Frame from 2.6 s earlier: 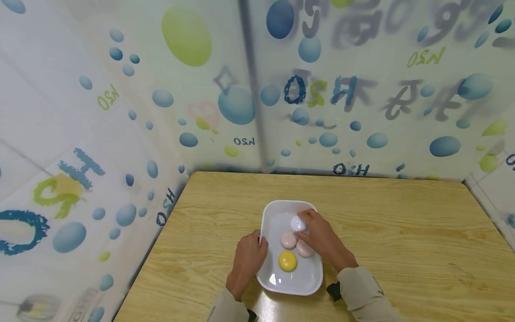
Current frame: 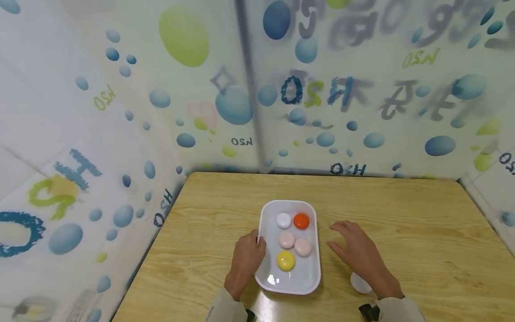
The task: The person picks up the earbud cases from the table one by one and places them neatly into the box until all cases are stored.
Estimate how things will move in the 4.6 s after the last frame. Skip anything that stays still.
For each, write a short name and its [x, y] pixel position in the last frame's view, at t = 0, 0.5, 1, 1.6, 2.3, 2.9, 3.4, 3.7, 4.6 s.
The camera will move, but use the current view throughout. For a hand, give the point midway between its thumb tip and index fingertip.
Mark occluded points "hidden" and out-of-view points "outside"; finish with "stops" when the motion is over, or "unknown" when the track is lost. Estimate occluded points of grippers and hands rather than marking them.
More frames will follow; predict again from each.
white round earbud case: [360, 283] [360, 283] [362, 281] [360, 278] [349, 255] [330, 238] [312, 235] [304, 235] [284, 241]
right hand: [325, 236] [346, 266] [352, 284] [351, 280] [342, 256] [322, 240] [304, 237] [296, 238] [277, 244]

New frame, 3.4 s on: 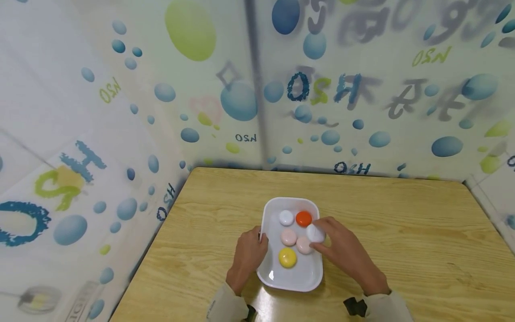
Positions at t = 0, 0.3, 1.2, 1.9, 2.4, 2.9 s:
white round earbud case: [315, 233] [307, 233] [287, 239] [279, 241] [277, 242] [274, 243]
right hand: [307, 235] [299, 236] [280, 241] [272, 243] stops

